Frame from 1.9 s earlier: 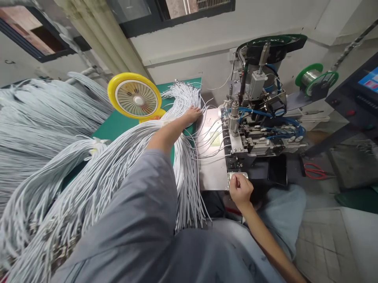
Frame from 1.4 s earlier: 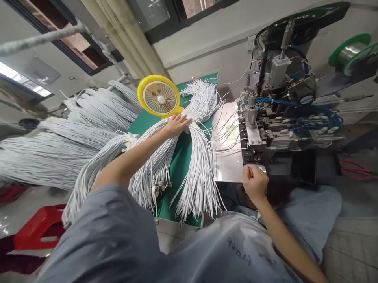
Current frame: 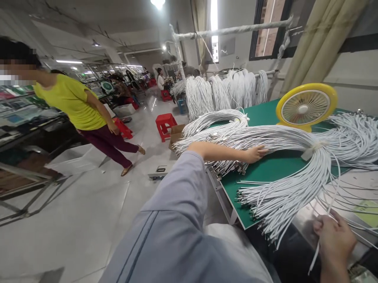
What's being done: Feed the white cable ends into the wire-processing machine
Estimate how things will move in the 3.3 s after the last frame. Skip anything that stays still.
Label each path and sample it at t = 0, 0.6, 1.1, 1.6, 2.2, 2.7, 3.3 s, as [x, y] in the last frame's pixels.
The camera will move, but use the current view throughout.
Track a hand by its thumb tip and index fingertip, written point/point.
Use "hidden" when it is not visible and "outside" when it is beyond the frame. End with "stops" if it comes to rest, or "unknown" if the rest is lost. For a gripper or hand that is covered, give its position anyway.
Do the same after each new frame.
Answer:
white cable: [322, 230] [376, 229] outside outside outside outside outside
left hand: [257, 155]/[260, 151] outside outside outside outside outside outside
right hand: [318, 214]/[327, 208] [373, 247]/[355, 233] outside outside outside outside outside

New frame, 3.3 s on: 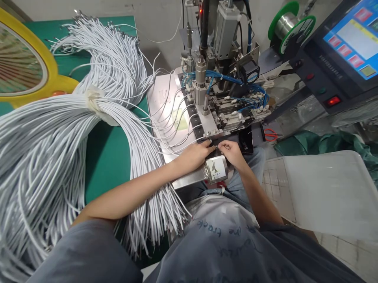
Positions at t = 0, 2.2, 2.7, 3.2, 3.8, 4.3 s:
white cable: [214, 147] hidden [182, 143] stops
white cable: hidden hidden [233, 157] [227, 159] [224, 159] [221, 159]

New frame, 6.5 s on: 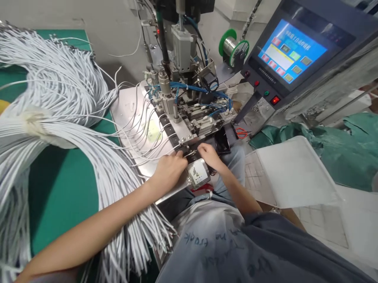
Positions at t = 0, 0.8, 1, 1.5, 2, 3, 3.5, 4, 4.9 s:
white cable: [189, 155] [152, 178] [155, 156] [155, 156] [155, 156] [155, 156] [155, 156] [155, 156] hidden
white cable: hidden [176, 196] [199, 165] [195, 156] [196, 154] [191, 153] [194, 154] [191, 154] [169, 150]
left hand: [178, 163]/[179, 168] [192, 163]/[191, 164] [198, 162]/[193, 167] [192, 157]/[197, 158] [191, 156]/[198, 156] [190, 158]/[191, 160] [184, 159]/[194, 154] [186, 159]/[194, 155] [175, 162]/[177, 151]
right hand: [200, 146]/[201, 151] [184, 194]/[187, 202] [196, 168]/[199, 173] [197, 155]/[197, 155] [198, 153]/[197, 155] [202, 151]/[200, 154] [197, 151]/[198, 154] [196, 151]/[198, 152] [170, 205]/[175, 213]

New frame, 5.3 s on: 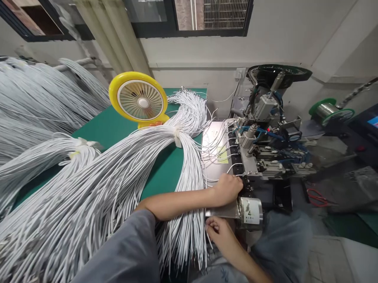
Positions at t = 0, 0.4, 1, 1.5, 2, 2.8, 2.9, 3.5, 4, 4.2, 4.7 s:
white cable: [208, 234] [224, 213] [256, 189] [258, 184] [256, 185] [256, 186] [254, 186] [252, 184] [253, 184] [249, 185] [248, 185]
left hand: [234, 186]/[235, 185] [247, 197]/[242, 197] [250, 188]/[247, 189] [256, 186]/[259, 188] [253, 185]/[251, 189] [254, 187]/[257, 190] [250, 187]/[250, 189] [246, 186]/[249, 188] [244, 186]/[249, 186] [239, 187]/[238, 190] [239, 187]/[238, 192]
right hand: [206, 226]/[204, 228] [225, 215]/[220, 220] [259, 187]/[260, 186] [260, 185]/[258, 185] [259, 187]/[256, 191] [262, 186]/[259, 191] [262, 187]/[257, 189] [257, 184]/[256, 187] [255, 184]/[255, 186] [254, 181]/[255, 187] [258, 186]/[249, 185]

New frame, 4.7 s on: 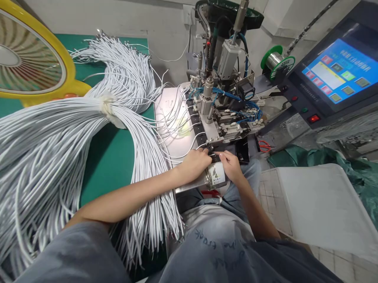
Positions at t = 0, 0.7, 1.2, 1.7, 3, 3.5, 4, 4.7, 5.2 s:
white cable: [211, 154] [197, 142] [194, 139] stops
white cable: hidden [175, 206] [220, 165] [219, 152] [217, 155] stops
left hand: [203, 159]/[203, 163] [198, 155]/[202, 149] [222, 159]/[223, 154] [216, 153]/[220, 153] [216, 156]/[214, 158] [209, 156]/[210, 160] [208, 156]/[215, 155] stops
right hand: [220, 153]/[213, 154] [174, 204]/[176, 202] [217, 168]/[218, 168] [222, 152]/[220, 150] [220, 152]/[218, 156] [222, 153]/[219, 154] [219, 152]/[219, 155] [222, 153]/[216, 152] [217, 151]/[218, 154]

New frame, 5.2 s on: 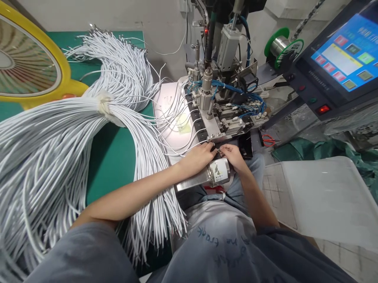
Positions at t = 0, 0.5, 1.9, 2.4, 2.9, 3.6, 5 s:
white cable: [217, 150] [205, 148] [194, 145] [194, 145] [194, 145] [194, 145] hidden
white cable: hidden hidden [227, 157] [224, 157] [224, 159] [223, 155] [217, 150]
left hand: [210, 154]/[215, 151] [198, 151]/[200, 151] [226, 159]/[228, 162] [225, 158]/[226, 161] [224, 159]/[221, 164] [221, 159]/[224, 161] [207, 156]/[216, 149]
right hand: [218, 147]/[220, 150] [231, 148]/[229, 152] [233, 156]/[229, 155] [227, 157]/[223, 156] [227, 157]/[222, 163] [225, 153]/[223, 158] [219, 147]/[220, 152]

